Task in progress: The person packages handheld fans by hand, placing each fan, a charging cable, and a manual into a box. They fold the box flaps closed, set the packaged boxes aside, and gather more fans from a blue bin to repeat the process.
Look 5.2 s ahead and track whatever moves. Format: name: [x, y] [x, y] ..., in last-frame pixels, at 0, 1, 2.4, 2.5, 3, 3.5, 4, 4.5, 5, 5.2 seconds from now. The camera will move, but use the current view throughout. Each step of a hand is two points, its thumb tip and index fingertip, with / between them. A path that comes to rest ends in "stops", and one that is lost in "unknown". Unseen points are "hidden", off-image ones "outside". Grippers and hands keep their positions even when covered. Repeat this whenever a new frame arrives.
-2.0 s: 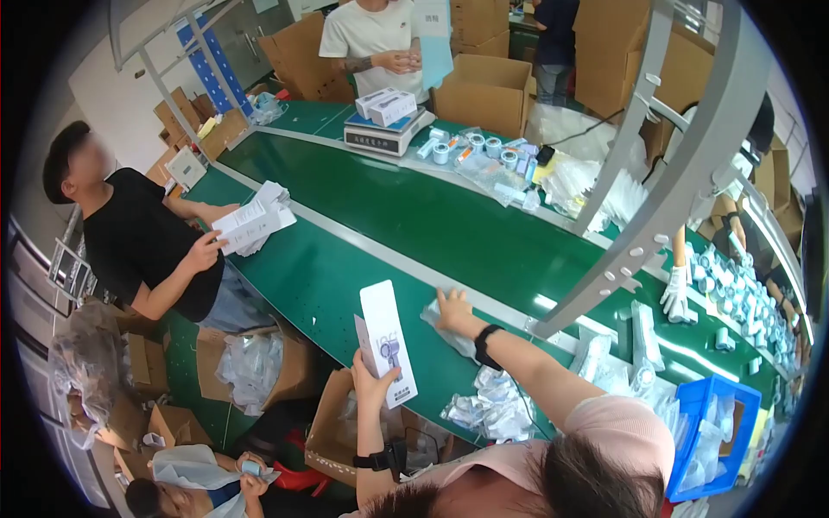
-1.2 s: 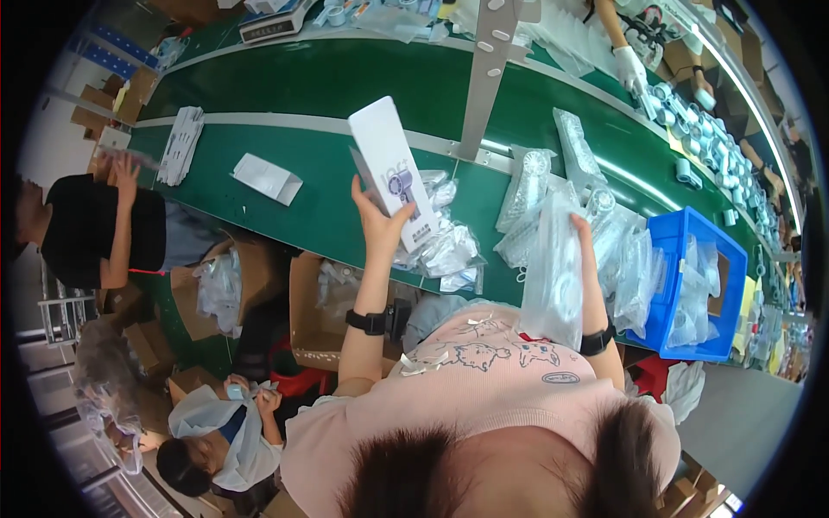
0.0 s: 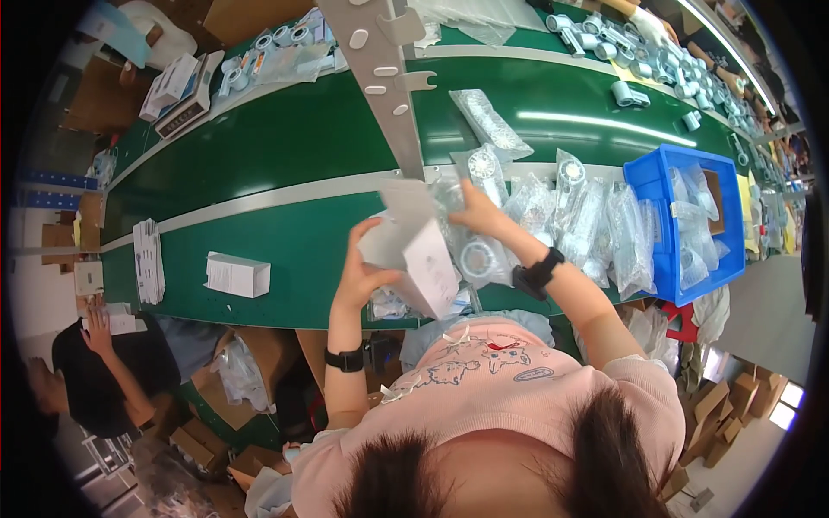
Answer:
white fan box: [414, 253] [399, 213] [270, 269] [274, 272] [307, 277] [317, 274] [292, 280] [271, 194] [285, 108] [256, 123]
white fan box: [238, 275] [238, 275] [238, 275] [238, 275] [238, 275] [238, 275] [238, 275] [248, 266] [338, 248] [338, 248]
white fan box: hidden hidden [201, 256] [201, 256] [201, 256] [201, 256] [201, 256] [201, 256] [206, 246] [227, 246]
bubble-wrapped handheld fan: [528, 210] [544, 124] [276, 267] [280, 269] [356, 251] hidden hidden hidden hidden hidden
bagged charging cable: hidden hidden [383, 228] [384, 227] [433, 181] [364, 240] [366, 236] [344, 156] hidden hidden
left hand: [405, 281]/[380, 216] [418, 244]/[380, 211] [315, 259]/[269, 274] [315, 260]/[273, 273] [393, 257]/[349, 243] [356, 244]/[346, 243] [358, 239]/[346, 237] [283, 267]/[242, 262] [215, 265]/[183, 249] [239, 265]/[206, 253]
right hand: [449, 220]/[455, 186] [549, 101]/[529, 87] [401, 215]/[388, 208] [393, 217]/[381, 211] [435, 198]/[436, 169] [384, 249]/[368, 243] [400, 253]/[381, 242] [349, 201]/[351, 158] [323, 115]/[341, 74] [329, 183]/[337, 148]

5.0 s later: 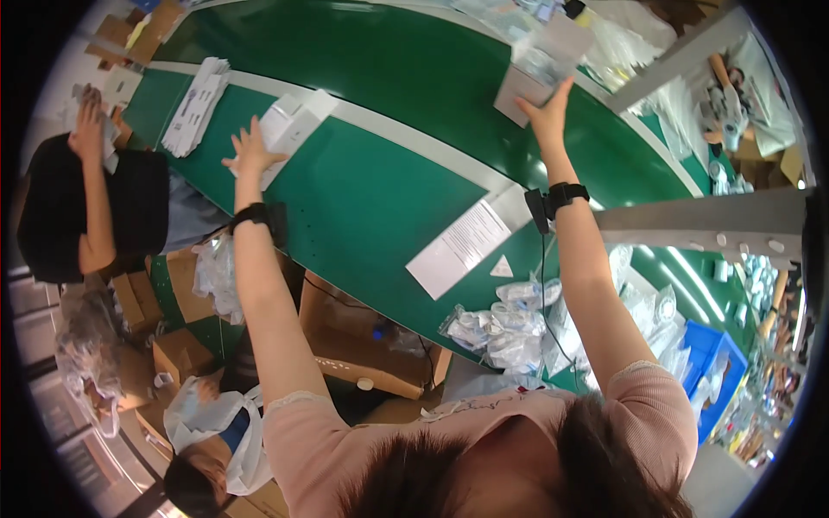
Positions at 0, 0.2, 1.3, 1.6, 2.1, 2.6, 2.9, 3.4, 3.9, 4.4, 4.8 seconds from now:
white fan box: [464, 243] [464, 243] [554, 292] [563, 295] [564, 295] [578, 295] [581, 305] [598, 284] [567, 271] [550, 282] [528, 275]
white fan box: [288, 129] [313, 145] [431, 234] stops
bubble-wrapped handheld fan: hidden hidden [620, 320] [619, 319] [618, 302] [633, 312] [641, 284] [579, 268] [537, 240] [514, 251] [491, 242]
bagged charging cable: hidden hidden hidden hidden hidden hidden hidden hidden [514, 283] [572, 280] [508, 249]
left hand: [283, 155]/[256, 115] [313, 174]/[281, 137] [564, 327]/[574, 272] [572, 322]/[578, 265] [570, 311]/[569, 256] [570, 319]/[563, 276] [575, 318]/[558, 286] [578, 296]/[553, 269] [533, 280]/[524, 248] [511, 255]/[505, 247] [483, 239]/[472, 237]
right hand: [522, 97]/[570, 78] [493, 172]/[523, 144] [599, 334]/[591, 326] [599, 338]/[597, 335] [619, 309]/[627, 293] [631, 300]/[660, 263] [677, 280]/[701, 272] [596, 279]/[615, 251] [539, 287]/[531, 274] [568, 291]/[579, 270] [514, 284]/[544, 243]

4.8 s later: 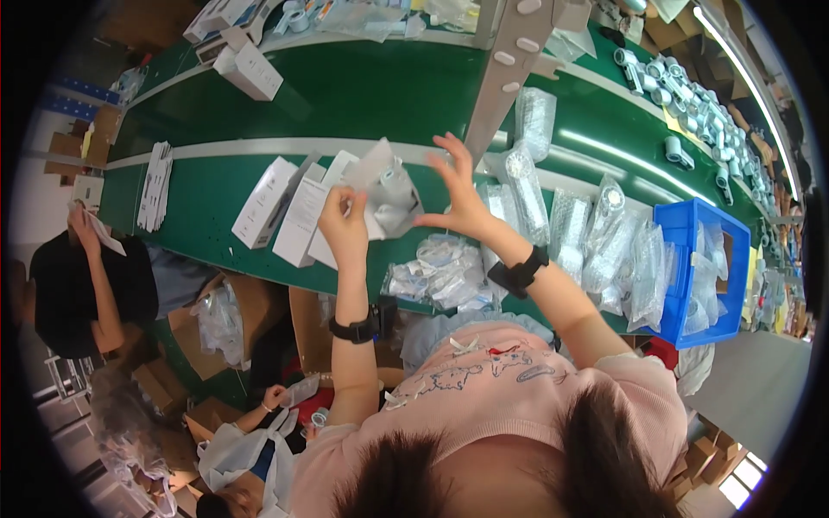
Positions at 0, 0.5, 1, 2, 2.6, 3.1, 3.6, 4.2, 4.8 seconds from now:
white fan box: [387, 194] [410, 66] [278, 84] stops
white fan box: [333, 214] [354, 206] [367, 219] [425, 175] [404, 186] [403, 189] [402, 189] [395, 141] [381, 66]
white fan box: [303, 218] [303, 218] [303, 218] [303, 218] [303, 218] [303, 218] [303, 218] [315, 201] [304, 187]
bubble-wrapped handheld fan: [392, 197] [414, 73] [377, 92] hidden hidden hidden hidden hidden hidden
bubble-wrapped handheld fan: [534, 123] [534, 123] [499, 152] [483, 144] [417, 195] [411, 201] [408, 176] [406, 150] [375, 81]
bagged charging cable: [395, 192] [417, 69] hidden hidden hidden hidden hidden hidden hidden
bagged charging cable: hidden hidden [459, 206] hidden [456, 206] [415, 198] [404, 192] [412, 156] hidden
left hand: [368, 191]/[359, 193] [376, 220]/[357, 194] [370, 211]/[359, 179] [440, 207]/[396, 180] [423, 217]/[387, 193] [390, 199]/[381, 196] [388, 190]/[381, 188] [321, 200]/[294, 183] [309, 224]/[269, 195]
right hand: [412, 219]/[409, 170] [395, 100]/[441, 58] [493, 177]/[493, 173] [478, 145]/[522, 122] [477, 198]/[466, 185] [443, 204]/[416, 191] [434, 218]/[411, 206] [404, 186]/[421, 120] [455, 202]/[444, 175]

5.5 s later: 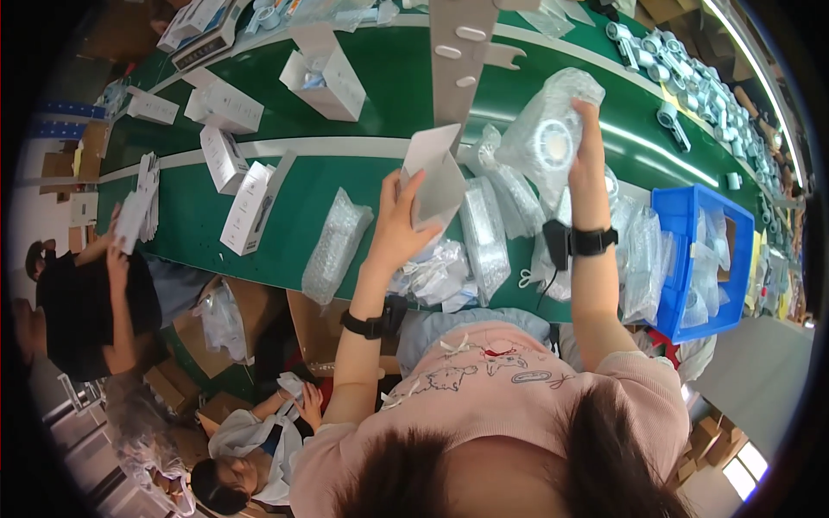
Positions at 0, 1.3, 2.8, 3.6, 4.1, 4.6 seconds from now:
white fan box: [433, 181] [408, 175] [387, 199] [304, 56] [202, 89] [202, 89]
white fan box: [254, 205] [254, 205] [254, 205] [254, 205] [307, 203] [293, 134]
white fan box: hidden [202, 210] [202, 210] [231, 201] [294, 222] [294, 222]
white fan box: [224, 158] [224, 158] [224, 158] [224, 158] [224, 158] [232, 142]
bubble-wrapped handheld fan: [551, 133] [412, 189] [375, 212] [290, 56] [212, 77] [212, 77]
bagged charging cable: hidden [432, 262] [412, 188] [328, 46] hidden hidden
left hand: [437, 228]/[419, 174] [436, 201]/[382, 170] [401, 194]/[389, 193] [248, 231]/[215, 213] [253, 205]/[225, 197] [268, 136]/[241, 149]
right hand: [561, 99]/[567, 83] [444, 267]/[445, 260] [434, 215]/[435, 163] [325, 69]/[345, 18] [298, 187]/[286, 162] [324, 132]/[311, 117]

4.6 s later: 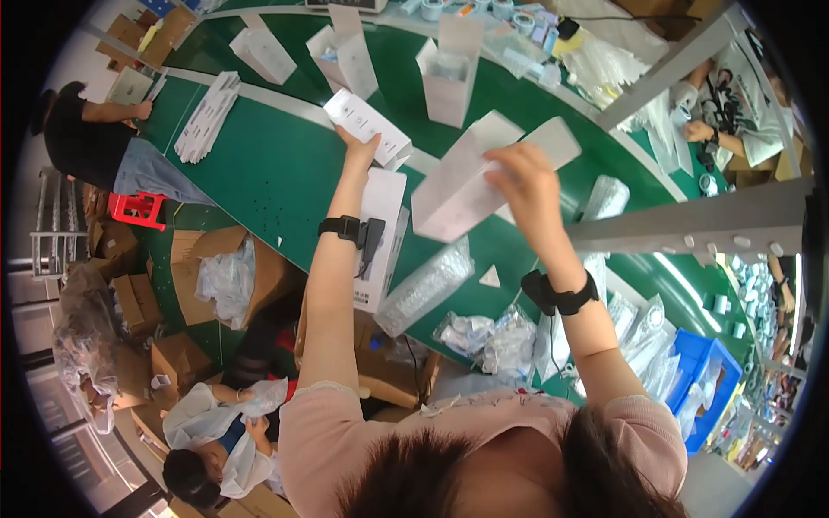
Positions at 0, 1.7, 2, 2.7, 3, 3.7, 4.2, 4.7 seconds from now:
white fan box: [473, 175] [480, 306] [480, 243] [471, 245] [454, 265] [484, 227] [541, 243] [530, 239]
white fan box: [368, 128] [406, 144] stops
bubble-wrapped handheld fan: [425, 286] [592, 216] [562, 205] [474, 253] [460, 272] [490, 240] [542, 263] [535, 248]
bubble-wrapped handheld fan: [605, 202] [605, 202] [605, 202] [605, 202] [534, 166] [632, 328] [621, 323] [621, 323]
bagged charging cable: hidden hidden hidden hidden hidden [528, 334] [508, 328] [539, 346]
left hand: [384, 133]/[342, 128] [496, 288]/[461, 236] [503, 279]/[452, 239] [484, 279]/[447, 260] [472, 299]/[434, 275] [495, 269]/[455, 235] [532, 273]/[531, 249] [519, 240]/[511, 233]
right hand: [491, 184]/[488, 163] [608, 251]/[627, 184] [559, 214]/[606, 186] [620, 237]/[619, 222] [543, 168]/[516, 152] [618, 331]/[631, 331] [510, 315]/[513, 299] [546, 332]/[553, 324]

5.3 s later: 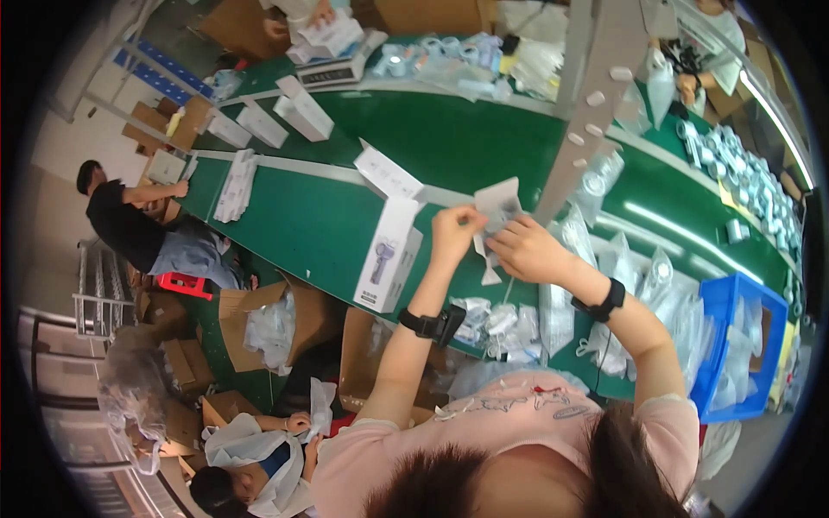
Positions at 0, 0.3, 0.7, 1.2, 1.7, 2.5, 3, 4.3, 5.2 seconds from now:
white fan box: [499, 218] [491, 217] [496, 223] [501, 234] [501, 213] [501, 213] [501, 213] hidden [478, 231]
bubble-wrapped handheld fan: [493, 218] [492, 218] [494, 225] [482, 197] [437, 234] [517, 304] [520, 308] [501, 261] [522, 208]
bagged charging cable: [500, 233] [501, 254] [519, 274] [519, 274] hidden hidden hidden hidden hidden
left hand: [481, 216]/[474, 215] [480, 217]/[473, 214] [482, 234]/[477, 232] [443, 215]/[443, 214] [364, 208]/[375, 198] [510, 318]/[522, 269] [512, 325]/[521, 271] [492, 234]/[484, 208] [505, 250]/[463, 228]
right hand: [507, 250]/[498, 244] [521, 275]/[514, 268] [527, 271]/[531, 227] [502, 267]/[514, 209] [518, 300]/[542, 215] [574, 250]/[538, 226] [572, 249]/[534, 225] [508, 270]/[520, 192] [523, 209]/[570, 193]

